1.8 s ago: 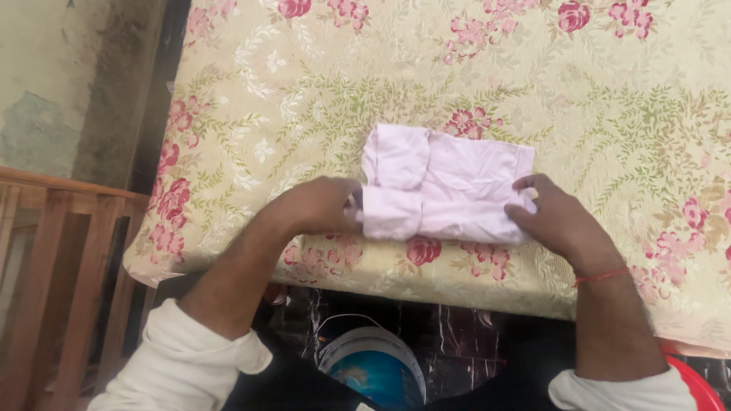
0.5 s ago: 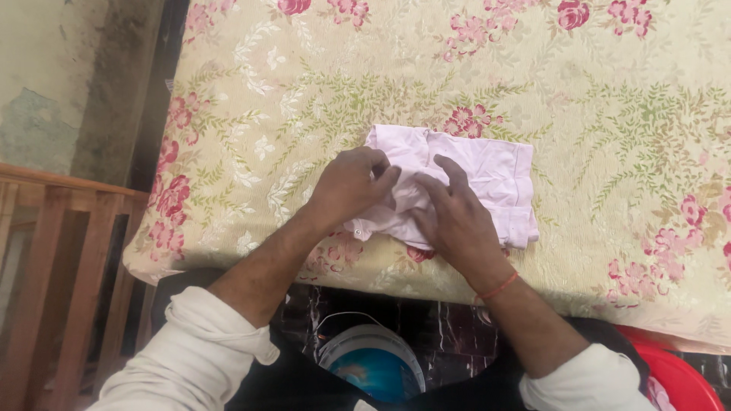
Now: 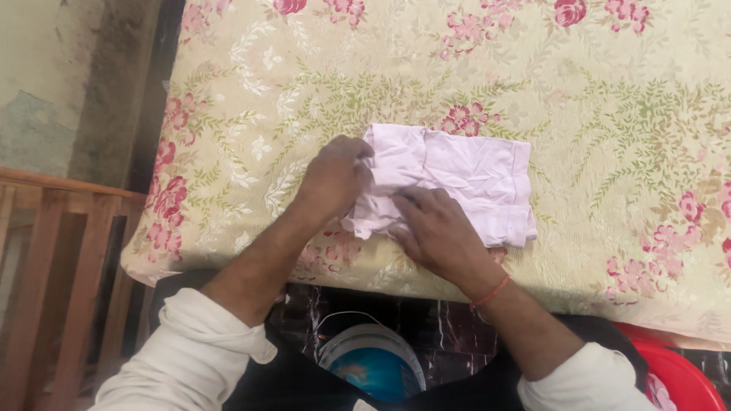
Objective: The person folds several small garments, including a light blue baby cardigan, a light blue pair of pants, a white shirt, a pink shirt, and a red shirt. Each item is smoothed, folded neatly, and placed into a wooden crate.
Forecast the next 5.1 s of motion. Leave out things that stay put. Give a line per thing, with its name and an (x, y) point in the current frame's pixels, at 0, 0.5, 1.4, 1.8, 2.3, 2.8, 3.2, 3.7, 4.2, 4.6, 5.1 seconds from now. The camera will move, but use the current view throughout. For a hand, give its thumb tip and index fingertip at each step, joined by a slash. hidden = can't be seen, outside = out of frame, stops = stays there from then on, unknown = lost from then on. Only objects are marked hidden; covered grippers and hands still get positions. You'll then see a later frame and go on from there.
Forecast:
pale pink baby shirt: (443, 183) (442, 187) (441, 181) (437, 177) (403, 169) (401, 167) (403, 167) (402, 186) stops
left hand: (362, 168)/(366, 157) (424, 221)/(425, 186) (456, 260)/(459, 209) (452, 261)/(453, 209) (372, 152)/(374, 137) (416, 203)/(405, 163) (414, 219)/(404, 167) (383, 178)/(365, 149) (393, 180)/(355, 202) (396, 184)/(380, 174) (404, 184)/(389, 167)
right hand: (393, 232)/(398, 200) (497, 198)/(538, 184) (494, 199)/(514, 188) (492, 176)/(487, 164) (404, 212)/(402, 172) (423, 189)/(419, 160) (413, 199)/(420, 161) (442, 178)/(459, 152) (417, 201)/(443, 219) (419, 203)/(434, 209) (419, 195)/(418, 190)

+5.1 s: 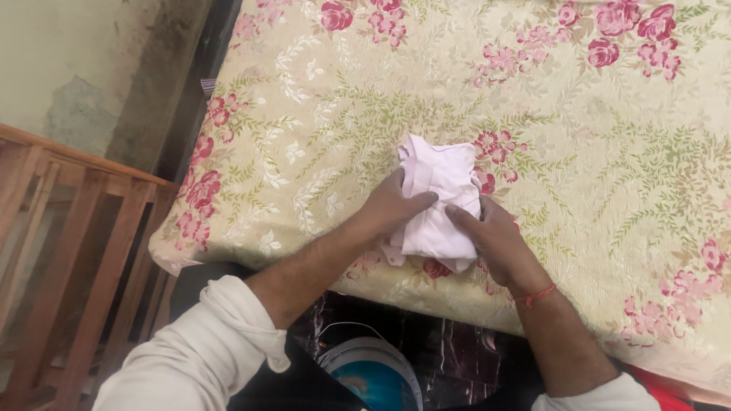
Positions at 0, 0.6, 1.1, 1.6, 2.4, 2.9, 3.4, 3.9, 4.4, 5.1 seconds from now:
pale pink baby shirt: (436, 200) (448, 207) (450, 200) (399, 126) outside hidden hidden hidden hidden hidden
red baby pants: hidden hidden hidden hidden hidden hidden outside outside outside (408, 164)
left hand: (435, 196)/(420, 179) (423, 177)/(439, 191) (446, 205)/(457, 192) (386, 144)/(397, 133) outside (94, 119)/(80, 91) (704, 357)/(709, 348) (678, 375)/(673, 371) (680, 313)/(682, 312) (371, 121)/(387, 132)
right hand: (450, 208)/(447, 204) (470, 207)/(449, 197) (469, 216)/(463, 182) (453, 214)/(458, 192) (426, 223)/(438, 195) (592, 282)/(614, 257) outside (644, 406)/outside outside (429, 201)/(431, 196)

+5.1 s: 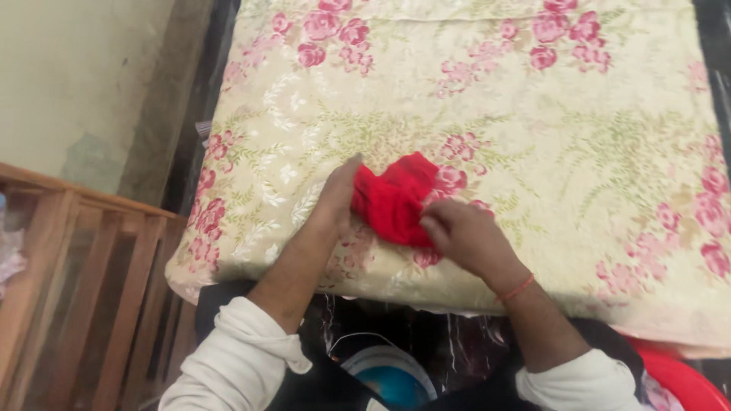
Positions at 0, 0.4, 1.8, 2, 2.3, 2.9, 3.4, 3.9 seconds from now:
red baby pants: (396, 199) (397, 202) (639, 109) (489, 151) (426, 179) (421, 174) stops
left hand: (357, 161)/(373, 167) (381, 174)/(388, 171) (412, 164)/(408, 151) (416, 161)/(410, 157) (389, 163)/(390, 158) (355, 156)/(334, 120) (389, 221)/(370, 188) (359, 217)/(365, 204)
right hand: (422, 227)/(423, 221) (402, 224)/(416, 204) (651, 144)/(670, 117) (471, 208)/(450, 177) (416, 216)/(416, 186) (499, 160)/(507, 161) (487, 215)/(492, 214) (510, 199)/(529, 177)

